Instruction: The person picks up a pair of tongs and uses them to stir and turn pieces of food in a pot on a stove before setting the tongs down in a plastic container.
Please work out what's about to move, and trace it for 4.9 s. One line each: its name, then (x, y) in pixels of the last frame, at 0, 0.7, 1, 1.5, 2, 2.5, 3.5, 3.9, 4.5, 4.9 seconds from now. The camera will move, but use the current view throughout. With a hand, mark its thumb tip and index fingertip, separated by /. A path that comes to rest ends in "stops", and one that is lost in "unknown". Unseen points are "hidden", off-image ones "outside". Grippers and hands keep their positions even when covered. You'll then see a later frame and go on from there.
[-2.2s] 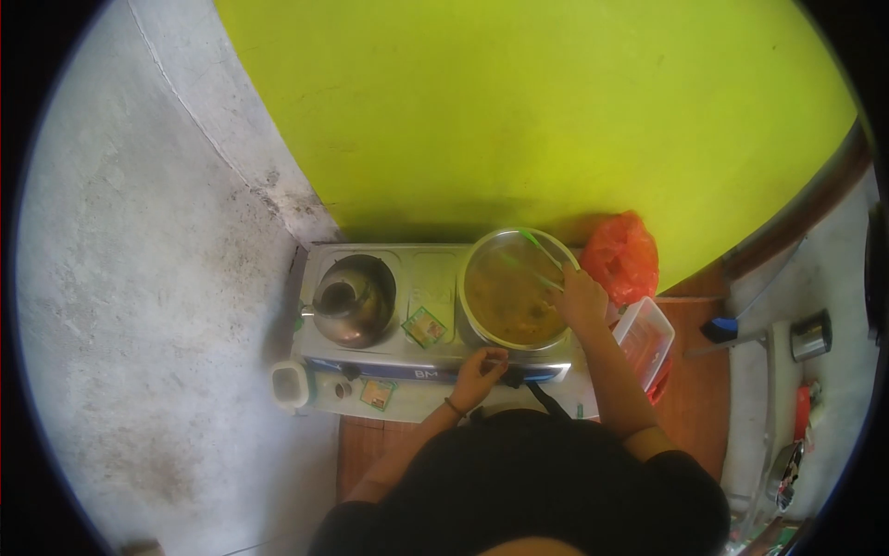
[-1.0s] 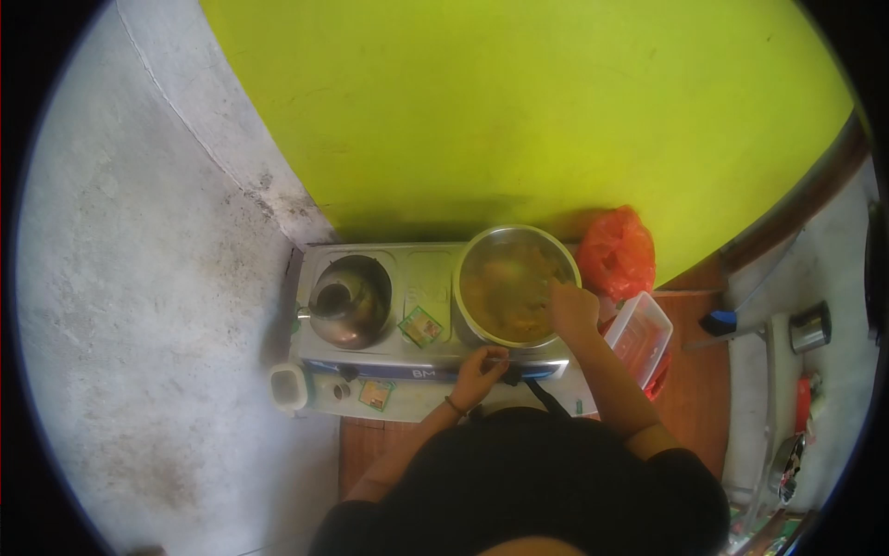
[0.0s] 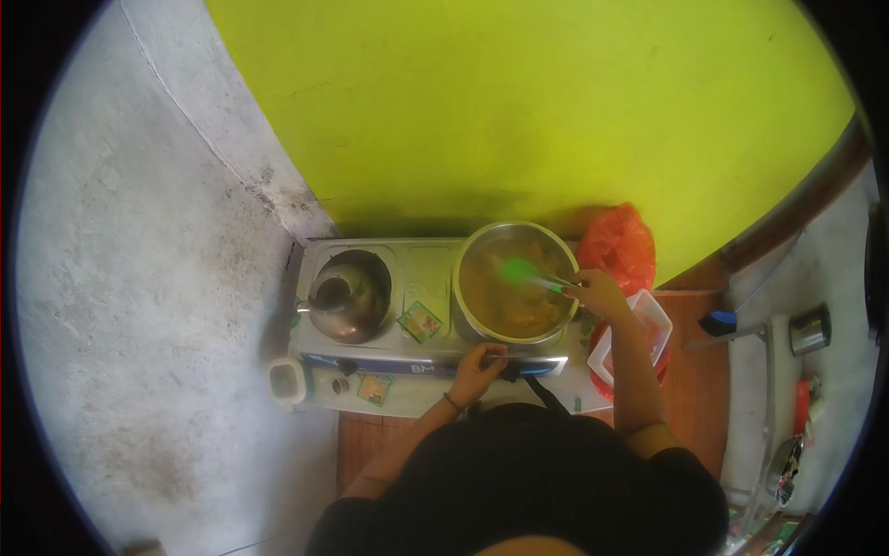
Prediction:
green-tipped metal tongs: (547, 281) (552, 277) (551, 277) (553, 276) (557, 283) (553, 282) (579, 307) (544, 320) (516, 308) (539, 290)
right hand: (565, 291)/(573, 284) (572, 284)/(577, 285) (573, 284)/(578, 282) (573, 285)/(577, 282) (573, 294)/(582, 285) (562, 305)/(579, 284) (597, 320)/(603, 306) (556, 332)/(563, 321) (523, 326)/(534, 306) (550, 313)/(566, 291)

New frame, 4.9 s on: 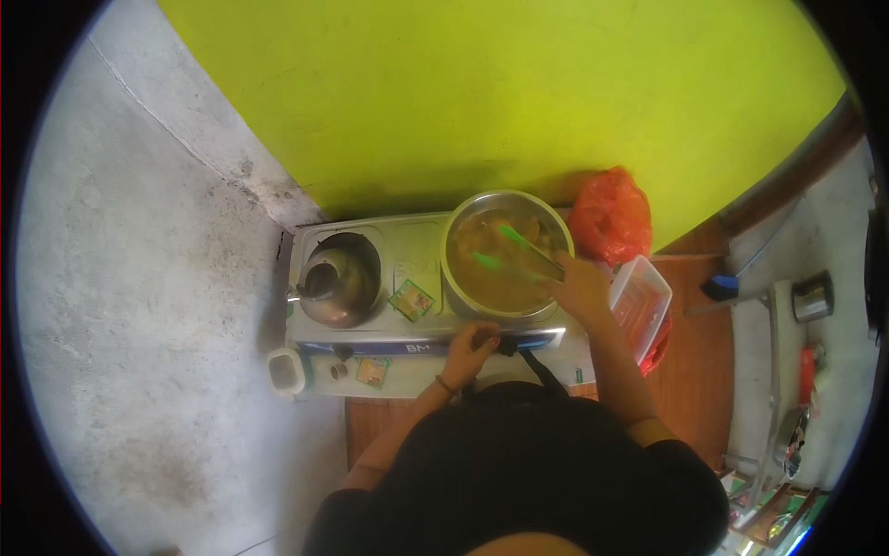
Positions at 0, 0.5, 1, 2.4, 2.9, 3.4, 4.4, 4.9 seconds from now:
green-tipped metal tongs: (528, 261) (513, 287) (525, 258) (552, 268) (569, 268) (545, 296) (565, 255) (554, 291)
left hand: (495, 342)/(495, 329) (500, 342)/(499, 329) (497, 341)/(497, 328) (498, 342)/(498, 329) (498, 342)/(498, 329) (498, 343)/(499, 330) (500, 342)/(500, 329) (513, 354)/(511, 340)
right hand: (541, 285)/(556, 261) (528, 309)/(540, 292) (541, 281)/(550, 268) (573, 286)/(576, 286) (583, 287)/(593, 281) (564, 310)/(571, 293) (582, 284)/(602, 262) (571, 320)/(589, 300)

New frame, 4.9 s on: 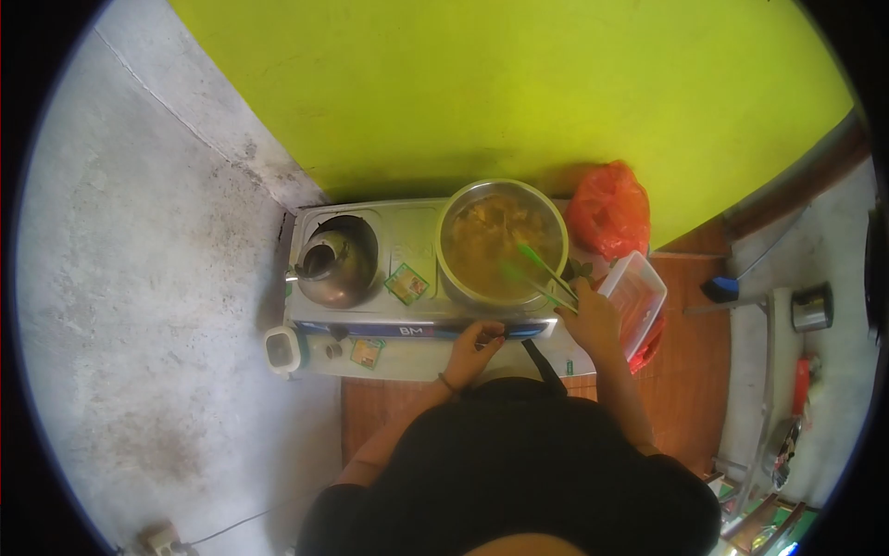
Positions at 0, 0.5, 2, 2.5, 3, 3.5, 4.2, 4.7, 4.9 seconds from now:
green-tipped metal tongs: (545, 281) (546, 267) (563, 277) (565, 280) (520, 279) (533, 262) (538, 258) stops
left hand: (501, 341)/(500, 327) (506, 341)/(505, 325) (528, 349)/(526, 335) (545, 349)/(543, 337) (530, 347)/(527, 334) stops
right hand: (560, 310)/(579, 292) (558, 292)/(571, 279) (581, 312)/(594, 288) (593, 298)/(590, 276) (550, 288)/(545, 276) (560, 281)/(563, 264) (561, 286)/(567, 261) (556, 293)/(565, 270) (558, 290)/(570, 269)

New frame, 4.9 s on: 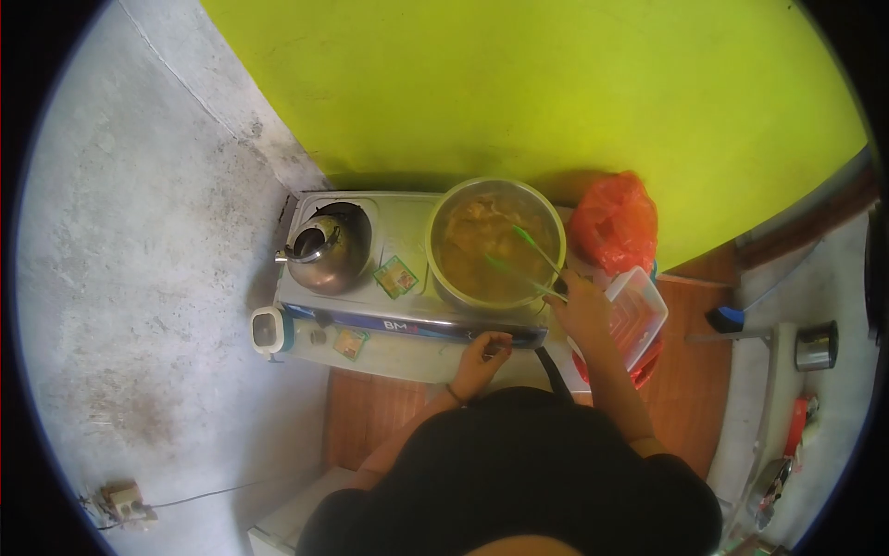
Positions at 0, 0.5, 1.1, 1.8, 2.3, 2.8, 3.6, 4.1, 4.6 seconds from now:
green-tipped metal tongs: (532, 265) (541, 257) (535, 271) (511, 290) (509, 293) (530, 284) (534, 279) (542, 269) (539, 276)
right hand: (548, 298)/(562, 277) (555, 286)/(570, 271) (552, 293)/(568, 289) (533, 326)/(549, 332) (529, 329)/(546, 333) (545, 319)/(567, 310) (551, 302)/(565, 293) (560, 292)/(577, 290) (555, 303)/(574, 293)

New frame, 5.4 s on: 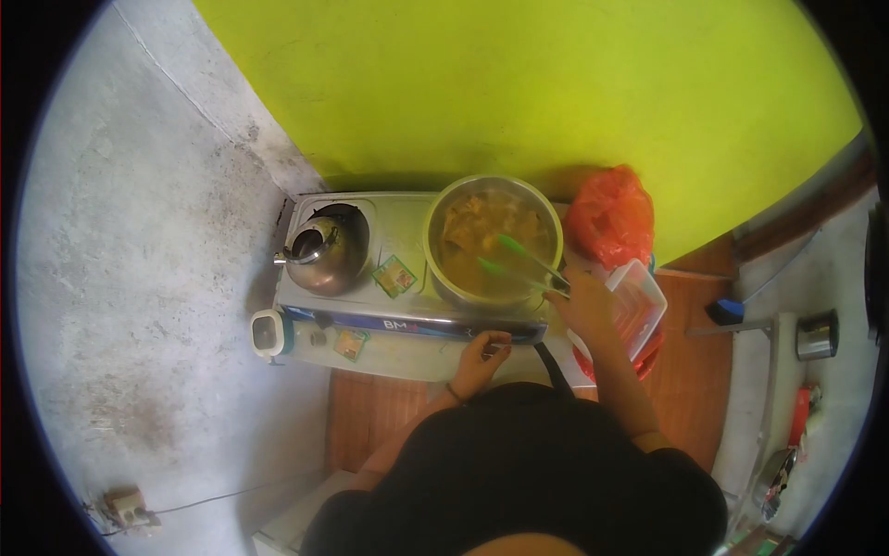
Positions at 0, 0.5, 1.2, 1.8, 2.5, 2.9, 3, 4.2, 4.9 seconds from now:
green-tipped metal tongs: (528, 270) (530, 261) (546, 262) (539, 274) (524, 286) (532, 271) (533, 269) (532, 256) (497, 256)
right hand: (549, 294)/(566, 281) (547, 283)/(561, 276) (574, 282)/(579, 261) (565, 280)/(569, 273) (548, 298)/(557, 282) (559, 286)/(568, 274) (557, 286)/(567, 276) (551, 289)/(570, 279) (518, 283)/(529, 269)

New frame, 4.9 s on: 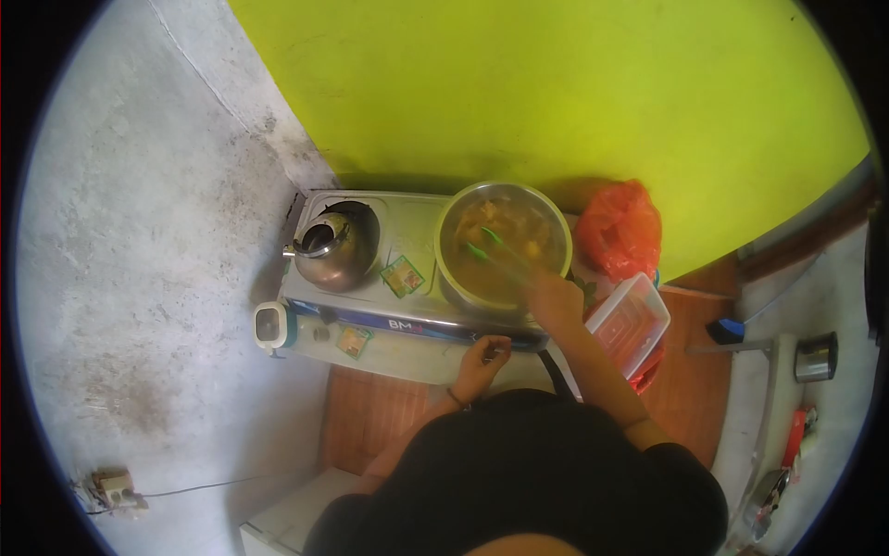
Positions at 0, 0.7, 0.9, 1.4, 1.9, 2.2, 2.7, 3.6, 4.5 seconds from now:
green-tipped metal tongs: (507, 261) (564, 273) (561, 263) (547, 259) (539, 249) (556, 265) (537, 286) (560, 277) (554, 268)
right hand: (526, 290)/(538, 277) (579, 304)/(597, 295) (572, 292)/(591, 287) (561, 288)/(581, 285) (555, 274)/(569, 271) (575, 290)/(588, 282) (553, 307)/(567, 290) (578, 298)/(604, 286) (571, 293)/(593, 286)

